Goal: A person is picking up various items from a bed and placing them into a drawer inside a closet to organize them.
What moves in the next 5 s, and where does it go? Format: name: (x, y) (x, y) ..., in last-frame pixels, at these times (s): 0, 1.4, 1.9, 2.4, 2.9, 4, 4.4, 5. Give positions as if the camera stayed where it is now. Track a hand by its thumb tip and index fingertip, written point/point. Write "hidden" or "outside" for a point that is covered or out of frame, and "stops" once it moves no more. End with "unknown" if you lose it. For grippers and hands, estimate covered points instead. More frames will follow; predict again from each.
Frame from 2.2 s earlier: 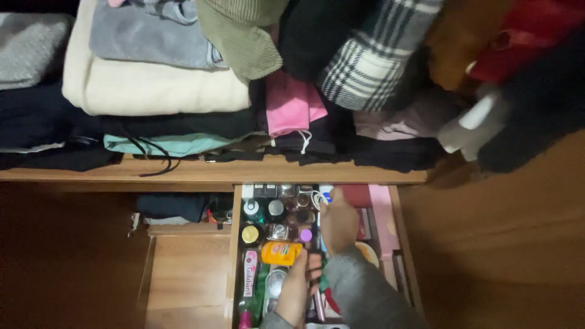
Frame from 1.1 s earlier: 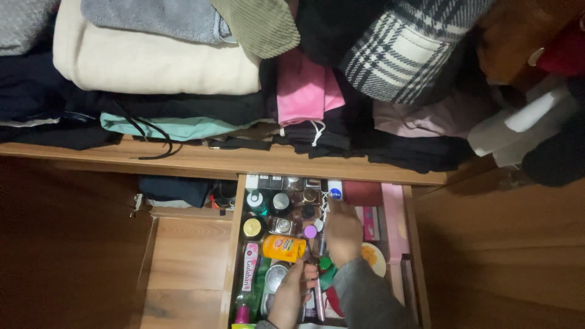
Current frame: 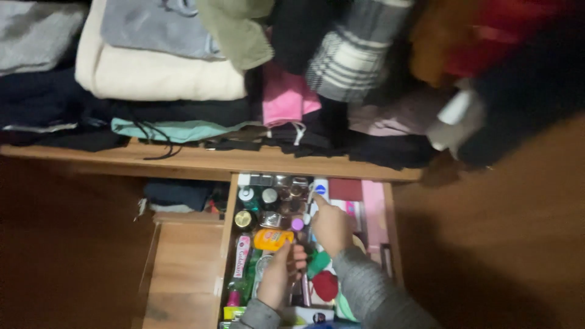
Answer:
left hand: (286, 242)/(303, 250) outside outside outside outside outside outside outside
right hand: (322, 216)/(314, 194) outside outside outside outside unknown

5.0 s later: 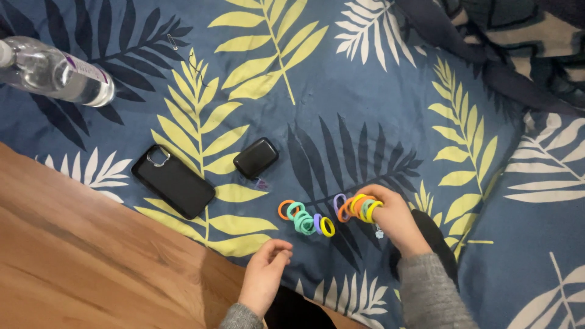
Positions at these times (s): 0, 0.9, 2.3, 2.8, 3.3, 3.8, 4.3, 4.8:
bunch of colorful hair ties: (331, 214) (312, 225) (178, 284) hidden hidden hidden outside outside
left hand: (286, 253)/(292, 249) (287, 244)/(290, 241) (208, 313)/(172, 259) unknown
right hand: (369, 212)/(353, 201) (325, 235)/(312, 214) (164, 298)/(143, 251) unknown

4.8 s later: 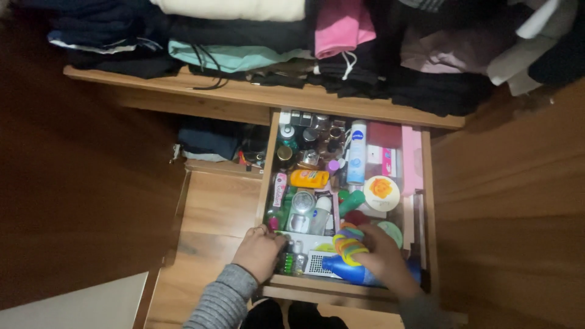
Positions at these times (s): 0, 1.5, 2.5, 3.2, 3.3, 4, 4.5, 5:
bunch of colorful hair ties: (350, 246) (327, 268) (282, 260) (281, 260) (282, 260) (278, 262) (281, 261) (288, 263)
blister pack of green capsules: (291, 259) (308, 221) (303, 220) stops
left hand: (276, 255)/(284, 248) (296, 213)/(306, 210) (274, 273)/(268, 257) (263, 267)/(264, 268) (260, 266)/(262, 268) (264, 262)/(272, 249) (269, 273)/(281, 247) (275, 271)/(282, 257)
right hand: (350, 256)/(352, 228) (336, 281)/(326, 253) (304, 267)/(291, 239) (305, 268)/(294, 256) (306, 265)/(296, 251) (283, 252)/(278, 253) (288, 263)/(284, 252) (301, 262)/(296, 256)

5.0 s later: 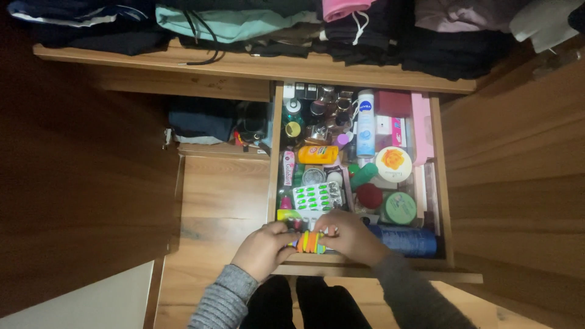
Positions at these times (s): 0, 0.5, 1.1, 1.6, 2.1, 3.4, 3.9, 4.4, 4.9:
left hand: (295, 251)/(301, 237) (299, 242)/(296, 246) (300, 248)/(300, 243) (309, 237)/(311, 234) (395, 315)/(394, 315) outside outside outside outside
right hand: (321, 239)/(316, 234) (326, 239)/(327, 242) (319, 251)/(326, 242) (341, 248)/(341, 250) outside outside outside outside outside

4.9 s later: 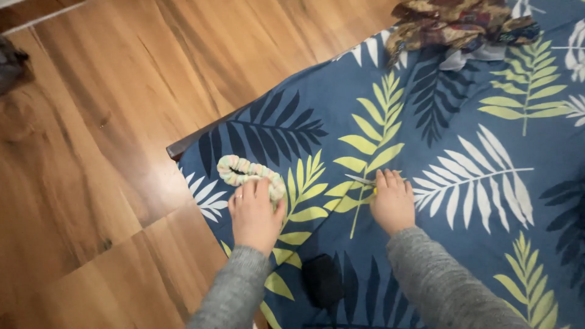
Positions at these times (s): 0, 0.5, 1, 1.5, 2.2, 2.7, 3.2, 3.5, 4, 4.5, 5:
fluffy pastel headband: (253, 175) (242, 249) hidden hidden hidden hidden hidden hidden hidden hidden hidden
yellow-handled scissors: (371, 184) outside outside hidden hidden hidden hidden hidden hidden hidden hidden
left hand: (281, 203)/(269, 183) (245, 276)/(241, 247) unknown
right hand: (376, 197)/(379, 175) (330, 241)/(339, 243) unknown

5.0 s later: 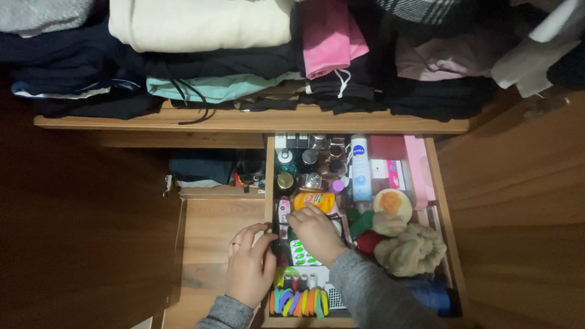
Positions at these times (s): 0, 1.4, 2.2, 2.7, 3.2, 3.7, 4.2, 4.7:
left hand: (268, 252)/(276, 239) outside unknown
right hand: (300, 230)/(287, 218) outside unknown

